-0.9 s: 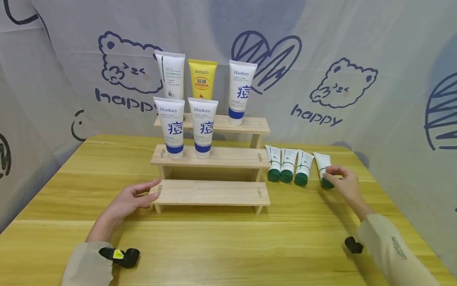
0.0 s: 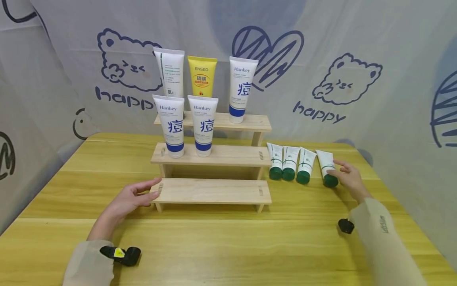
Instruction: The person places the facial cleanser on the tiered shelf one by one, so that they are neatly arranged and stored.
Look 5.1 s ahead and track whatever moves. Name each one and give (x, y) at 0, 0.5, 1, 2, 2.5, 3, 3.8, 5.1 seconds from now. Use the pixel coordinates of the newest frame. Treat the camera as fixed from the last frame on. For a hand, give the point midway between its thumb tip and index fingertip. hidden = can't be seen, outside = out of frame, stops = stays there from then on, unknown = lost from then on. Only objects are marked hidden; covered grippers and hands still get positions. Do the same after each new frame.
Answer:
white tube with green cap: (326, 168) (327, 168) (328, 168) (343, 157) (337, 152) (326, 145) (303, 136) (253, 124)
right hand: (322, 163) (320, 165) (321, 165) (328, 155) (319, 152) (315, 146) (289, 142) (245, 133)

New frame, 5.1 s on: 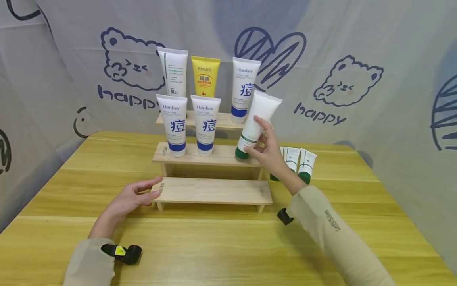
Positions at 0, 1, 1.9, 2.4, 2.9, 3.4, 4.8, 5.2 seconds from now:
white tube with green cap: (255, 125) (243, 129) stops
right hand: (247, 133) (239, 142) (258, 155) (270, 164) (284, 168) (294, 167) (302, 161) (297, 163)

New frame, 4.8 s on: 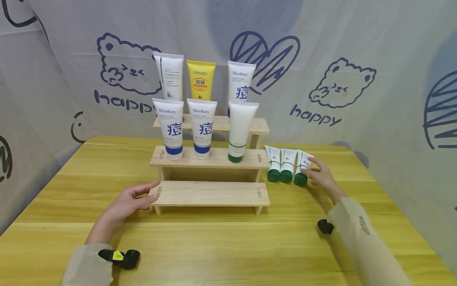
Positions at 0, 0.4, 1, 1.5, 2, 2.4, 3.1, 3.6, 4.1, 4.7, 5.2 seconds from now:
white tube with green cap: (303, 168) (303, 168) (302, 168) (306, 165) (312, 159) (318, 158) (316, 155) (307, 152) (297, 151) (275, 153) (250, 155)
right hand: (299, 162) (294, 164) (293, 164) (299, 163) (303, 160) (310, 157) (306, 156) (303, 154) (290, 153) (270, 156) (247, 159)

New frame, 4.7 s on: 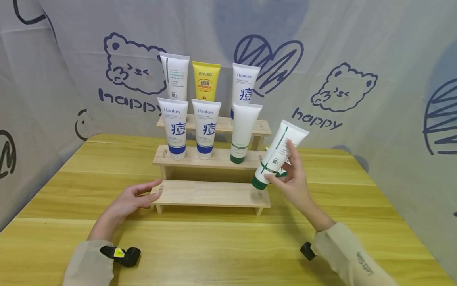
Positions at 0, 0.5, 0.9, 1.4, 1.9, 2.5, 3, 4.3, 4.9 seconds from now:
white tube with green cap: (278, 154) (254, 156) (231, 159) (205, 165) (188, 161) (175, 164) (169, 167) stops
right hand: (272, 158) (250, 160) (228, 161) (202, 165) (186, 163) (173, 166) (170, 172) (201, 184) (220, 187)

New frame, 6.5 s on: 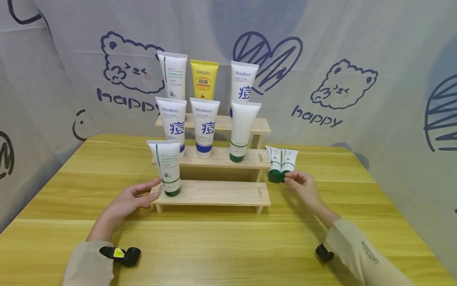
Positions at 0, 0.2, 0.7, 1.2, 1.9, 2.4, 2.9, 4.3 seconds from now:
white tube with green cap: (288, 164) (288, 164) (288, 164) (288, 166) (289, 166) (295, 163) (300, 159) (304, 160)
right hand: (280, 176) (283, 173) (286, 165) (281, 160) (283, 163) (289, 162) (292, 161) (293, 164)

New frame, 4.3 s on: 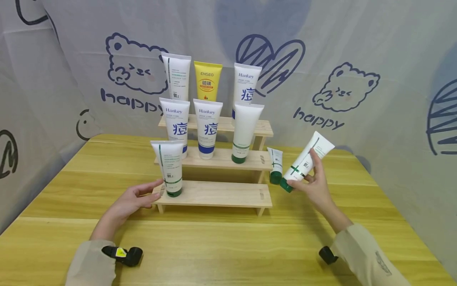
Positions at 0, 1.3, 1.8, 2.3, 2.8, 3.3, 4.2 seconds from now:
white tube with green cap: (306, 161) (265, 167) (240, 170) (225, 166) (211, 165) (204, 167) (204, 168)
right hand: (295, 166) (256, 171) (232, 174) (218, 170) (204, 172) (198, 178) (217, 178)

